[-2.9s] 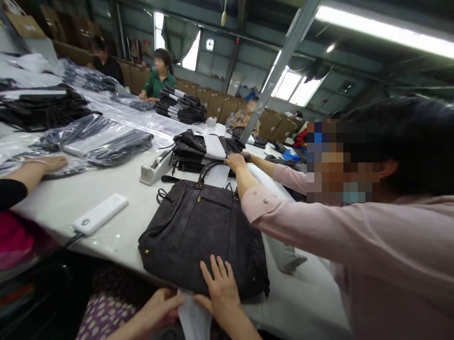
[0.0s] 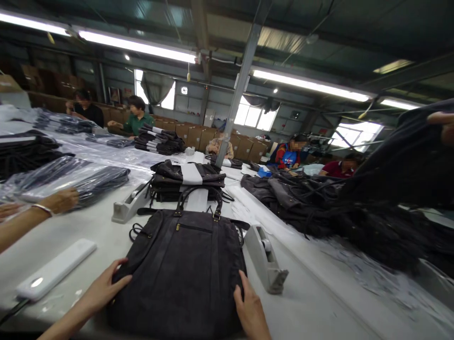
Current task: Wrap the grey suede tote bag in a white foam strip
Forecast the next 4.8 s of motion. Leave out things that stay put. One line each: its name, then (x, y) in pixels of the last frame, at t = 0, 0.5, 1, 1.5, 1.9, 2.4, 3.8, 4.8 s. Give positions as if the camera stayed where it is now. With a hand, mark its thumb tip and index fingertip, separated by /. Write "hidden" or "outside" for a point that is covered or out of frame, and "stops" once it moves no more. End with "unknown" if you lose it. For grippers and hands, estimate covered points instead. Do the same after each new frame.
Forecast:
grey suede tote bag: (182, 269) (184, 253) (189, 244) (182, 244) (191, 240) (191, 247) (180, 273) (179, 276)
left hand: (130, 271)/(126, 261) (181, 223)/(183, 210) (191, 221)/(193, 212) (200, 215)/(194, 216) (207, 213)/(196, 224) (203, 219)/(197, 221) (179, 249)/(182, 232) (127, 273)/(125, 257)
right hand: (241, 284)/(240, 269) (217, 231)/(214, 220) (206, 214)/(208, 210) (211, 221)/(211, 228) (214, 219)/(209, 215) (212, 226)/(208, 221) (209, 223)/(206, 218) (242, 277)/(245, 273)

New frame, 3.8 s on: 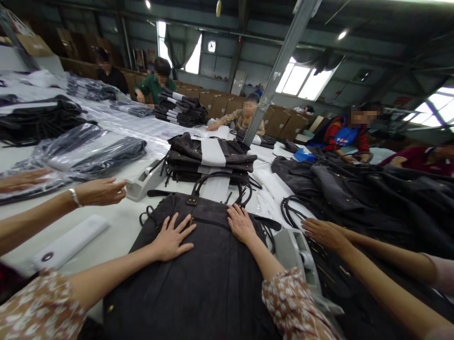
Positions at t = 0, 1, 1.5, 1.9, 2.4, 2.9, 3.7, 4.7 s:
grey suede tote bag: (192, 274) (190, 277) (183, 263) (189, 258) (179, 252) (179, 251) (180, 251) (172, 248)
left hand: (193, 245)/(197, 225) (129, 271)/(131, 248) (266, 244)/(261, 236) (251, 234)/(253, 227) (234, 225)/(231, 211) (233, 233)/(232, 220) (247, 233)/(245, 224) (257, 241)/(256, 224)
right hand: (230, 218)/(227, 210) (272, 313)/(275, 300) (260, 308)/(256, 313) (286, 277)/(277, 262) (254, 248)/(247, 246) (268, 257)/(267, 264) (250, 253)/(255, 238) (247, 253)/(244, 241)

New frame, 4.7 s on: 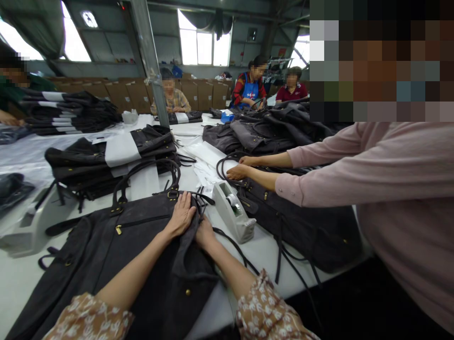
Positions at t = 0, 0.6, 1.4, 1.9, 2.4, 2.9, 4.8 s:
grey suede tote bag: (117, 264) (114, 271) (110, 285) (122, 285) (132, 261) (132, 261) (143, 265)
right hand: (189, 221)/(183, 213) (201, 275)/(194, 266) (193, 286)/(195, 278) (194, 276)/(192, 280) (204, 186)/(207, 184) unknown

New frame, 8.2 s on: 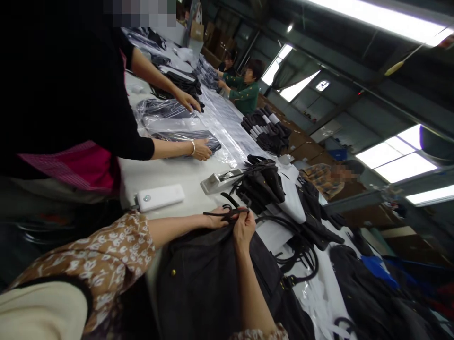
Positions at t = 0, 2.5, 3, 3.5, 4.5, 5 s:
grey suede tote bag: (220, 288) (218, 279) (216, 280) (214, 280) (221, 280) (220, 288)
right hand: (243, 208)/(237, 210) (235, 235)/(234, 226) (234, 235)/(234, 226) (236, 235)/(237, 226) (213, 227)/(214, 215) (214, 231)/(208, 222)

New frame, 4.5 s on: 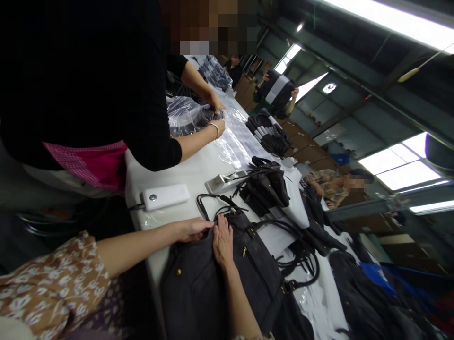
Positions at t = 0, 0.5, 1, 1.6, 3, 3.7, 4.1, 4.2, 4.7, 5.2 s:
grey suede tote bag: (223, 283) (223, 291) (225, 295) (223, 295) (216, 302) (216, 295) (219, 298) (219, 300) (221, 296) (222, 291)
left hand: (218, 226)/(211, 237) (162, 272)/(183, 255) (172, 262)/(179, 259) (170, 263)/(176, 261) (175, 279)/(185, 255) (170, 250)/(167, 251) (177, 259)/(170, 257) (177, 256)/(178, 250) (179, 278)/(184, 255) (184, 262)/(180, 263)
right hand: (217, 229)/(218, 216) (217, 233)/(212, 224) (217, 231)/(212, 223) (216, 230)/(212, 223) (188, 240)/(189, 234) (191, 260)/(188, 259) (186, 252)/(185, 253) (188, 251)/(187, 251) (179, 258)/(183, 260) (232, 237)/(213, 223)

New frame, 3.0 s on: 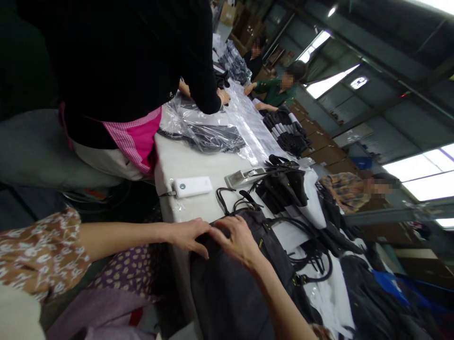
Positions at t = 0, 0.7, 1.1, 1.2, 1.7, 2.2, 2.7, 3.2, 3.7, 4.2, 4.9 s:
grey suede tote bag: (245, 281) (244, 276) (245, 280) (245, 281) (248, 278) (248, 274) (247, 264) (244, 264) (244, 267) (240, 266) (242, 275)
left hand: (208, 259)/(214, 241) (202, 235)/(199, 235) (205, 243)/(200, 241) (206, 241)/(206, 236) (210, 259)/(212, 241) (215, 246)/(211, 247) (226, 250)/(221, 244) (226, 241)/(224, 241) (230, 238)/(228, 225) (223, 235)/(217, 241) (224, 230)/(209, 236)
right hand: (218, 228)/(217, 223) (219, 245)/(217, 244) (215, 238)/(213, 239) (217, 237)/(215, 237) (209, 242)/(213, 245) (255, 230)/(237, 216) (238, 223)/(230, 223) (234, 221)/(236, 220) (251, 213)/(252, 207) (236, 220)/(237, 209) (236, 219)/(236, 208)

